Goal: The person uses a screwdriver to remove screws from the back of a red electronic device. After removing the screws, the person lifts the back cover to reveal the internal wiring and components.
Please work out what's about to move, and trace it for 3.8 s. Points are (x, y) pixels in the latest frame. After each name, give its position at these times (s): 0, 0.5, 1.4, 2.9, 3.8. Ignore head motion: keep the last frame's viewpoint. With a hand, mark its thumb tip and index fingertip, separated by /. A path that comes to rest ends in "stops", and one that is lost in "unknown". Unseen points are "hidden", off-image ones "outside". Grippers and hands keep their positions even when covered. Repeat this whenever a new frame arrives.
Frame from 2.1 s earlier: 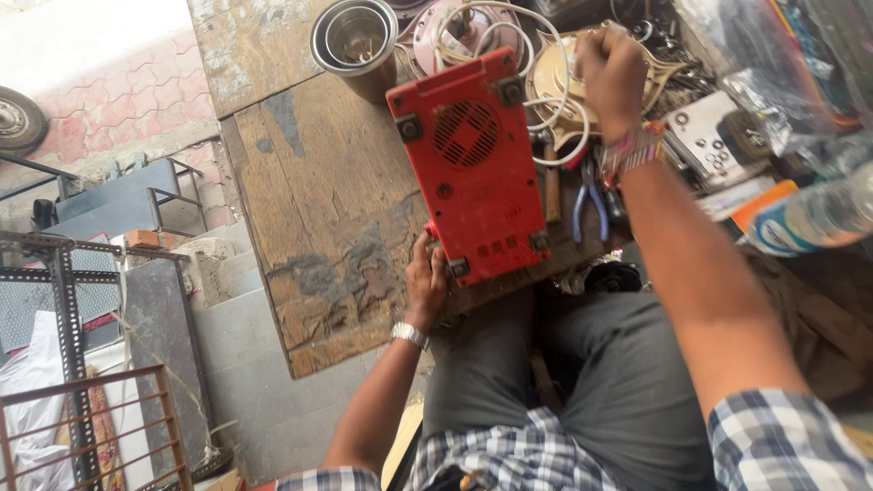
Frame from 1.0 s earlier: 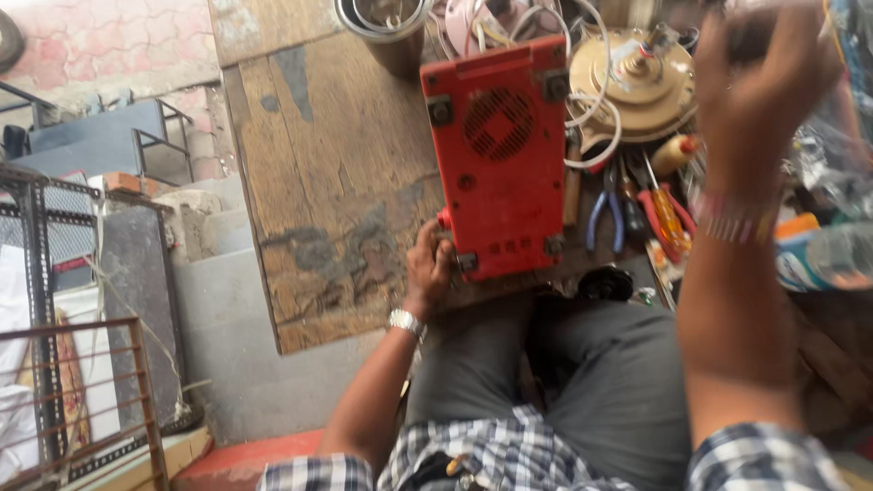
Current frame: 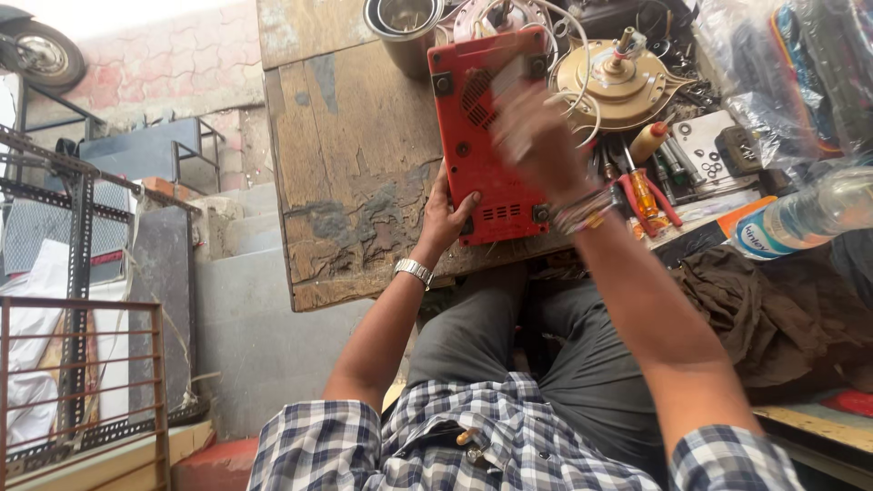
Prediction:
red electronic appliance: (491, 139) (496, 139) (503, 129) (497, 137) (510, 134)
small cleaning brush: (516, 87) (507, 83) (557, 109) (580, 157) (580, 157)
orange-handled screwdriver: (641, 190) (641, 190) hidden (636, 164) (688, 119)
left hand: (478, 195)/(448, 156) (478, 197)/(451, 158) (452, 172)/(455, 150) (458, 169)/(454, 147) (512, 89)/(493, 13)
right hand: (507, 122)/(511, 128) (495, 118)/(491, 113) (546, 177)/(543, 170) (615, 180)/(615, 157) (682, 121)/(724, 94)

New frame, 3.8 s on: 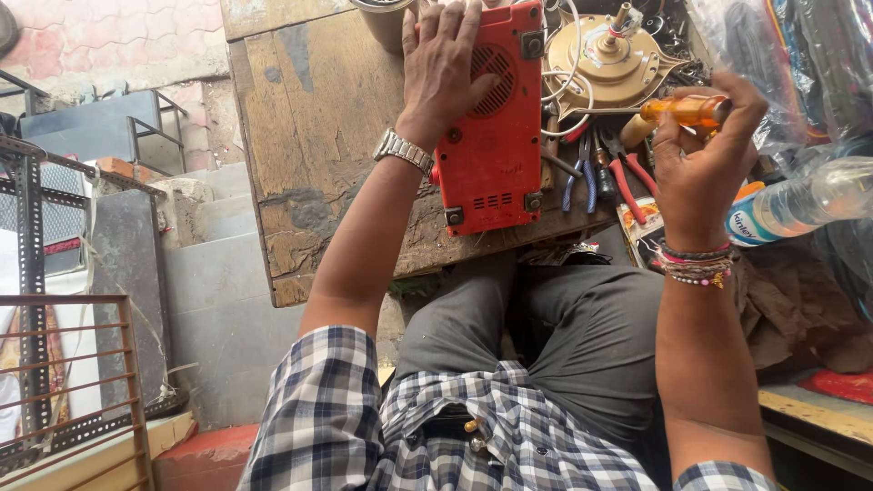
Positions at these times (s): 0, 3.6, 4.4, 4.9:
orange-handled screwdriver: (668, 109) outside (625, 129) (570, 152)
right hand: (664, 114)/(707, 86) outside (619, 131)/(637, 122) (599, 185)/(612, 153)

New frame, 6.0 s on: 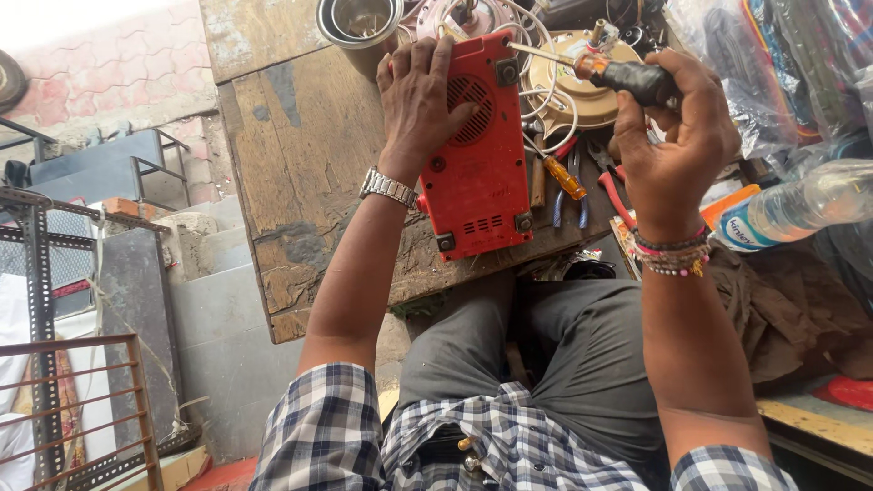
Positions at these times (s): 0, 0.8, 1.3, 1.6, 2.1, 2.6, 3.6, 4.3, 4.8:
black-handled screwdriver: (611, 74) (540, 38) (575, 33) (565, 40) (549, 31) (548, 42) hidden (523, 21) (515, 33)
left hand: (474, 109)/(446, 37) (473, 110)/(445, 36) (472, 108)/(443, 35) (493, 65)/(480, 20) (502, 71)/(493, 30) (507, 64)/(495, 30) (497, 56)/(490, 37) (507, 47)/(503, 32) (502, 43)/(501, 33)
right hand: (621, 91)/(652, 63) (524, 53)/(537, 19) (564, 51)/(610, 30) (554, 55)/(614, 42) (534, 38)/(585, 12) (523, 68)/(550, 48) (498, 43)/(514, 33) (510, 57)/(526, 23) (504, 48)/(523, 3)

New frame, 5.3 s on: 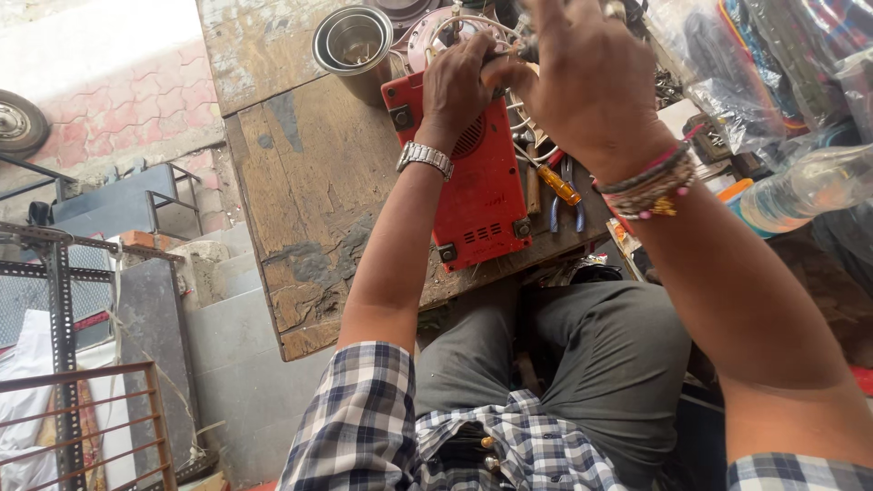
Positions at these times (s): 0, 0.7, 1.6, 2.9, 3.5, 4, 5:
red electronic appliance: (472, 173) (471, 169) (472, 172) (470, 170) (477, 159) (471, 155) (473, 165)
black-handled screwdriver: (527, 52) (518, 61) (527, 59) (546, 55) (604, 202) (579, 168) (524, 193)
left hand: (500, 58)/(491, 43) (497, 62)/(491, 55) (496, 63)/(490, 57) (511, 77)/(491, 59) (510, 59)/(495, 59) (442, 96)/(400, 41) (434, 119)/(395, 72)
right hand: (504, 61)/(517, 22) (510, 75)/(510, 46) (524, 70)/(534, 53) (534, 78)/(550, 3) (603, 209)/(619, 196) (583, 184)/(601, 168) (525, 200)/(541, 185)

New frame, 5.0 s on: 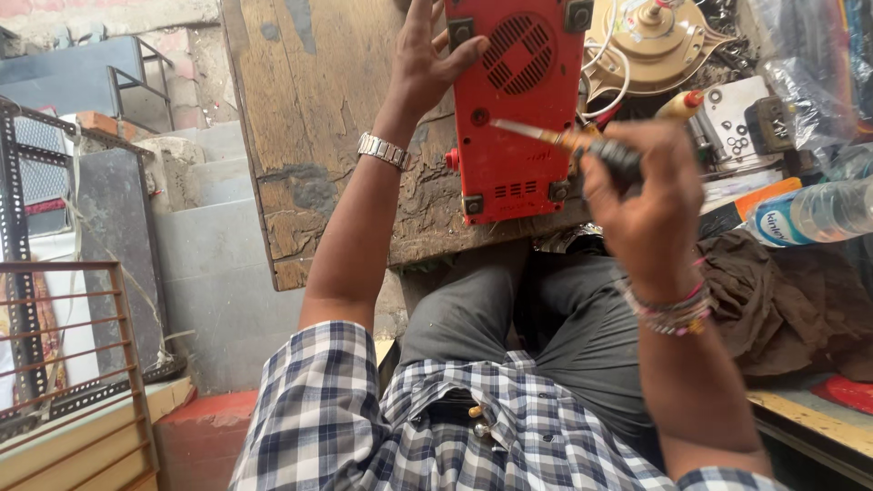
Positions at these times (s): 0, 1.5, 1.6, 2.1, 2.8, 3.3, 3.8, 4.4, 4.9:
red electronic appliance: (516, 106) (517, 92) (517, 93) (517, 93) (522, 106) (526, 102) (529, 95) stops
black-handled screwdriver: (589, 145) (672, 231) (671, 231) (643, 226) (637, 195) (668, 186) (662, 188) (712, 206) (689, 195)
left hand: (483, 44)/outside (480, 133)/(464, 104) (480, 132)/(464, 103) (481, 134)/(462, 106) (485, 127)/(469, 101) stops
right hand: (587, 153)/(613, 138) (666, 242)/(717, 225) (663, 242)/(714, 224) (637, 242)/(652, 231) (648, 207)/(644, 196) (672, 206)/(697, 179) (642, 198)/(667, 161) (697, 205)/(788, 187) (667, 192)/(746, 167)

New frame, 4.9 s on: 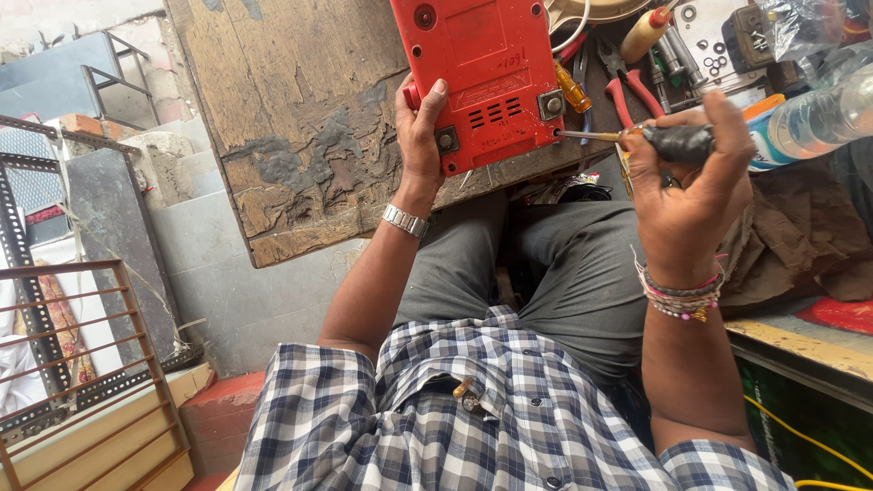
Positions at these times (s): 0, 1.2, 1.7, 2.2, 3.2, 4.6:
black-handled screwdriver: (648, 139) (616, 124) (614, 124) (621, 115) (650, 166) (618, 114)
right hand: (627, 140)/(703, 101) (655, 112)/(638, 132) (661, 124)/(638, 136) (677, 104)/(658, 119) (740, 152)/(706, 166) (671, 87)/(643, 108)

